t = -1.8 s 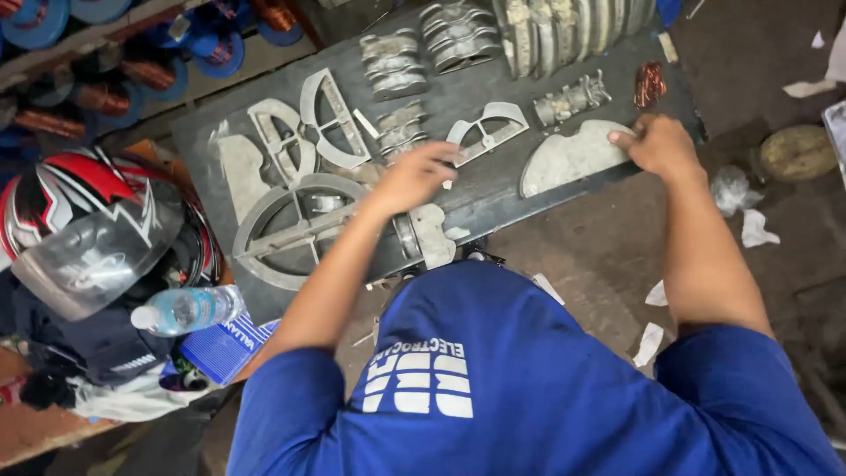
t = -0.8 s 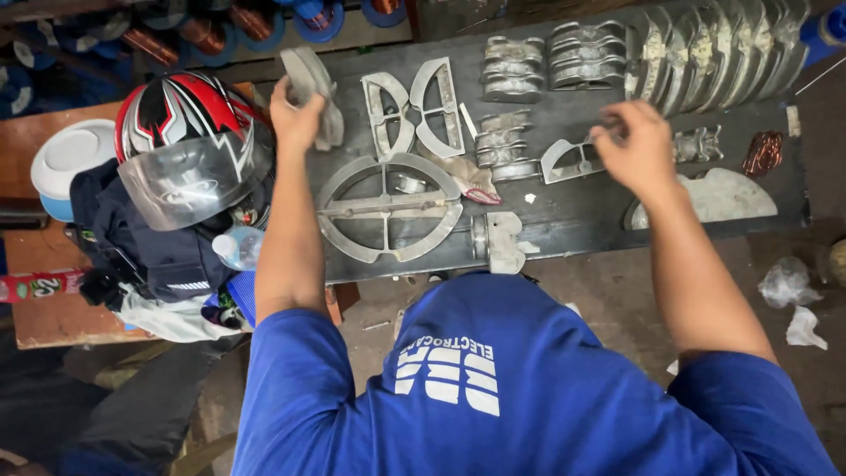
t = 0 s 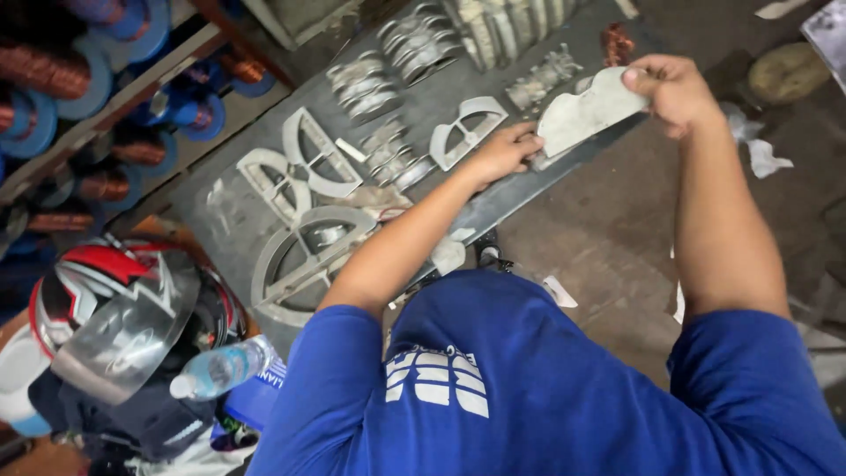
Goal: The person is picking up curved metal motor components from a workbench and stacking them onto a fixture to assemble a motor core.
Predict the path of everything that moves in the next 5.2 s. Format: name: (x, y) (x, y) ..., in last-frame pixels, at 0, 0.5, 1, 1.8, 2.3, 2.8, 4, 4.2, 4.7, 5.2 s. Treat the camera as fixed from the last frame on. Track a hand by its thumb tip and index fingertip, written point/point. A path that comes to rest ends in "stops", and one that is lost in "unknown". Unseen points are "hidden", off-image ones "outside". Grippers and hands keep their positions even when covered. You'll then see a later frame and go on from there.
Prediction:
solid notched half-moon metal form: (590, 114) (480, 102) (436, 70) (215, 217) (228, 195) hidden (217, 174) (219, 174) stops
arched metal form with cream residue: (274, 185) (274, 185) (274, 185) (274, 185) (251, 179) (216, 183) (228, 191) (230, 192) stops
medium open-frame arched metal form: (321, 153) (321, 153) (321, 153) (321, 153) (321, 153) (321, 153) (321, 153) (321, 153) (312, 161) (316, 122)
left hand: (541, 141)/(542, 126) (439, 138)/(439, 120) (320, 122)/(310, 101) (180, 236)/(182, 236) (182, 212)/(189, 206) (174, 190)/(182, 180) (208, 230)/(193, 203) (210, 229)/(194, 203) (188, 247)/(179, 235) (288, 167)/(267, 152)
right hand: (624, 71)/(625, 77) (508, 76)/(513, 71) (474, 43)/(472, 36) (226, 179)/(224, 184) (248, 161)/(235, 146) (195, 174)/(159, 179) (251, 185)/(229, 163) (252, 191)/(231, 166) (296, 126)/(277, 120) (348, 90)/(346, 75)

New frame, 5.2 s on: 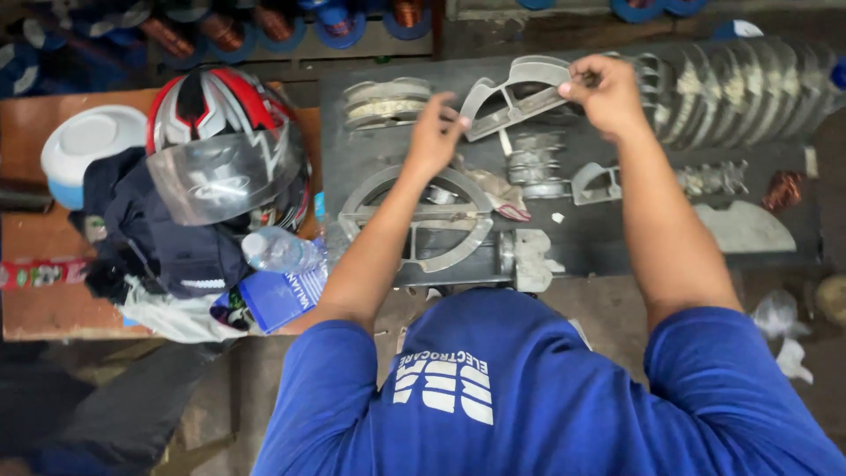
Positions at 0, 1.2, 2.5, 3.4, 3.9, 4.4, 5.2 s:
medium open-frame arched metal form: (518, 98) (774, 240) (449, 138) (412, 158) stops
large open-frame arched metal form: (403, 196) (403, 196) (423, 193) (427, 215) (412, 160) stops
dirty beige rag: (496, 190) (496, 190) (496, 190) (515, 137) (479, 90) stops
left hand: (466, 120)/(455, 96) (680, 239)/(685, 227) (385, 199)/(369, 184) (383, 216)/(374, 211) (371, 168)/(359, 160) (368, 156)/(361, 143) (373, 157)/(370, 140)
right hand: (558, 88)/(568, 75) (798, 233)/(800, 242) (487, 122)/(487, 126) (504, 115)/(507, 101) (472, 137)/(464, 138) (466, 138)/(459, 129) (462, 143)/(462, 133)

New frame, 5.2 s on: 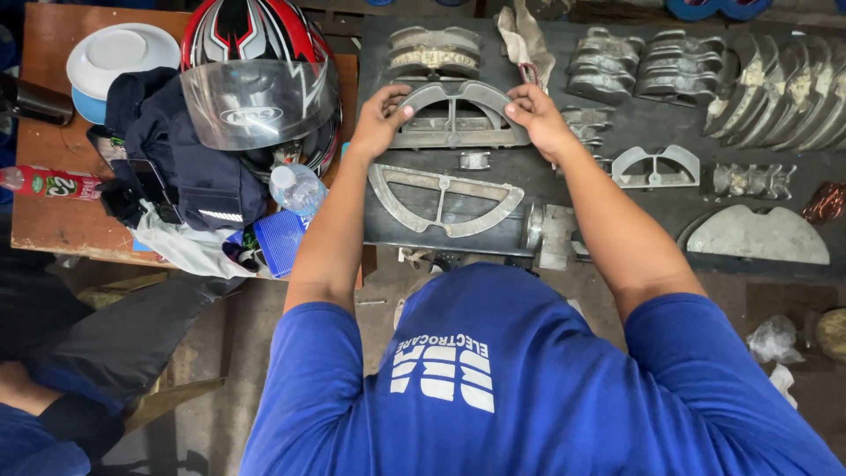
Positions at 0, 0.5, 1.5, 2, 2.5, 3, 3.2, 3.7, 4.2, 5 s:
large open-frame arched metal form: (456, 114) (459, 110) (459, 116) (449, 112) (457, 115) (457, 115) (457, 115) (455, 110) (443, 164) (440, 155)
large open-frame arched metal form: (444, 201) (444, 201) (444, 201) (444, 201) (450, 202) (445, 178) (454, 158) (452, 136) (444, 182) (439, 177)
tiny grooved metal form: (473, 161) (473, 161) (822, 187) (801, 185) (796, 193) stops
left hand: (412, 109)/(412, 90) (416, 113)/(406, 99) (401, 133)/(382, 117) (384, 141)/(365, 121) (415, 251)/(431, 166) (398, 134)/(405, 163) (411, 131)/(401, 117) (403, 123)/(388, 116) (394, 196)/(389, 168) (381, 185)/(376, 156)
right hand: (506, 107)/(507, 97) (501, 144)/(497, 142) (807, 193)/(831, 192) (810, 187)/(814, 178) (490, 216)/(487, 173) (518, 163)/(512, 159) (529, 134)/(527, 135) (502, 150)/(514, 137) (500, 200)/(498, 169) (484, 120)/(492, 90)

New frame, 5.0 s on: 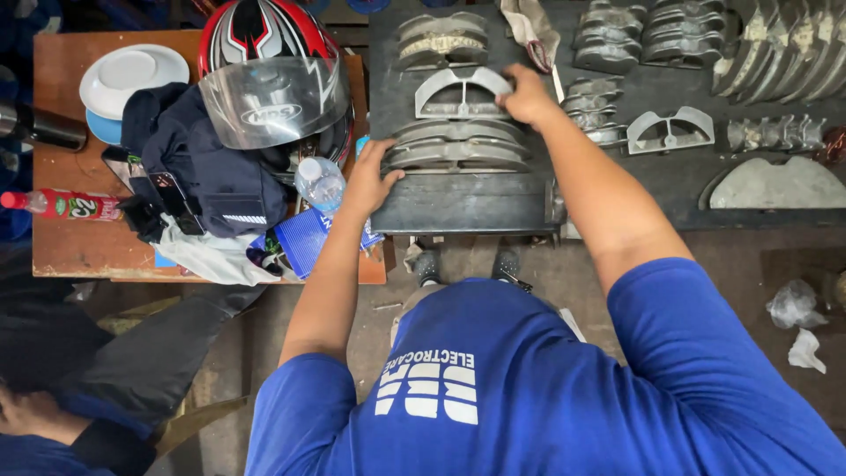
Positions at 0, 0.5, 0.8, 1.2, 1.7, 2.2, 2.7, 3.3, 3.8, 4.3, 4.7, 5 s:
medium open-frame arched metal form: (463, 94) (472, 48) (456, 69) (460, 88) (649, 119) (493, 201) (441, 92) (442, 99) stops
small grooved metal form: (557, 203) (557, 203) (557, 203) (557, 203) (557, 203) (557, 203) (557, 203) (557, 203) (555, 182) (583, 187) (592, 157) (595, 159)
left hand: (403, 171)/(396, 142) (404, 176)/(395, 142) (402, 174)/(390, 140) (407, 173)/(393, 143) (477, 209)/(473, 188) (472, 221)/(455, 174) (420, 212)/(399, 181) (507, 233)/(508, 203) (540, 184)/(546, 176) (571, 176)/(584, 173) (577, 173)/(559, 142) (589, 162)/(560, 120)
right hand: (495, 101)/(500, 71) (511, 71)/(518, 32) (497, 77)/(498, 44) (495, 94)/(497, 64) (688, 160)/(711, 136) (533, 208)/(536, 179) (477, 102)/(476, 75) (553, 241)/(557, 173) (547, 226)/(576, 154) (610, 200)/(622, 178) (617, 170)/(626, 163) (606, 178)/(634, 141)

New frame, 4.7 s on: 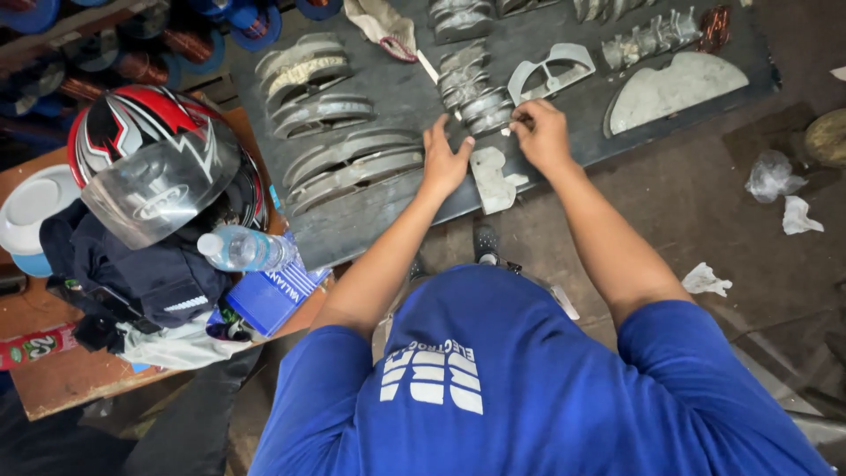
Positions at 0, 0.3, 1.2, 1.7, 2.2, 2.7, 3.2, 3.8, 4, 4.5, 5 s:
small solid notched metal form: (492, 180) (492, 180) (492, 180) (492, 180) (492, 180) (492, 180) (498, 182) (557, 63) (537, 22) (532, 10) (543, 6)
row of medium grooved metal forms: (460, 19) (460, 19) (460, 19) (460, 19) (448, 6) (441, 3) stops
left hand: (471, 141)/(445, 116) (478, 126)/(439, 95) (463, 79)/(429, 64) (424, 35)/(407, 27) (438, 11)/outside (424, 19)/outside (501, 221)/(504, 151) (504, 135)/(493, 88) (497, 116)/(487, 81) outside outside
right hand: (510, 123)/(513, 114) (499, 136)/(509, 91) (481, 134)/(478, 41) (492, 15)/outside (472, 17)/outside (468, 19)/outside (504, 192)/(510, 178) (579, 73)/(587, 55) (565, 27)/(567, 12) (559, 10)/outside (559, 12)/outside

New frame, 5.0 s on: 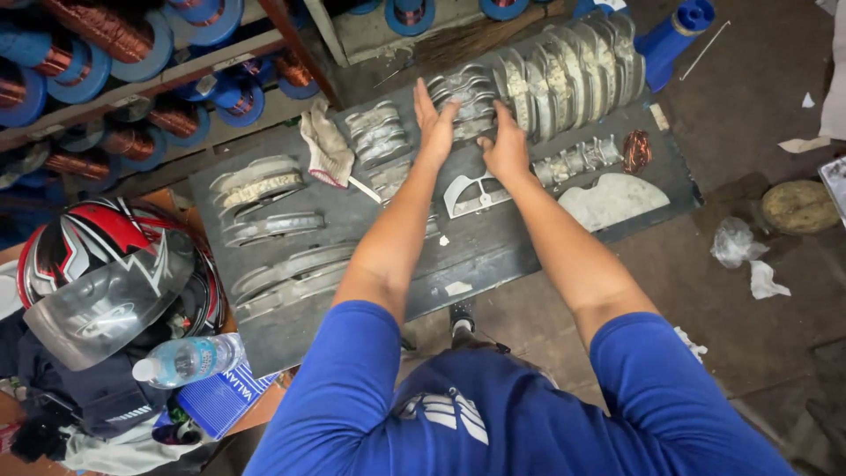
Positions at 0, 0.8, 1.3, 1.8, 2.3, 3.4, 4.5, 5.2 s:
solid notched half-moon metal form: (252, 172) (252, 172) (252, 172) (252, 172) (252, 172) (252, 172) (245, 167) (245, 189)
arched metal form with cream residue: (260, 192) (260, 192) (260, 192) (260, 192) (260, 192) (260, 192) (266, 194) (265, 216)
medium open-frame arched metal form: (274, 229) (274, 229) (274, 229) (274, 229) (280, 216) (264, 233) (263, 242) (271, 249)
small open-frame arched metal form: (476, 194) (489, 193) (468, 208) (269, 239) (231, 214) (237, 219) (227, 192) (222, 217)
left hand: (455, 101)/(420, 78) (420, 275)/(428, 257) (362, 317)/(376, 302) (257, 353)/(262, 341) (233, 246)/(234, 234) (207, 260)/(213, 234) (227, 207)/(212, 183) (232, 264)/(223, 248)
right hand: (484, 138)/(496, 98) (507, 184)/(505, 164) (499, 192)/(490, 181) (312, 220)/(300, 212) (266, 195)/(255, 189) (278, 206)/(270, 202) (263, 214)/(246, 166) (284, 237)/(256, 187)

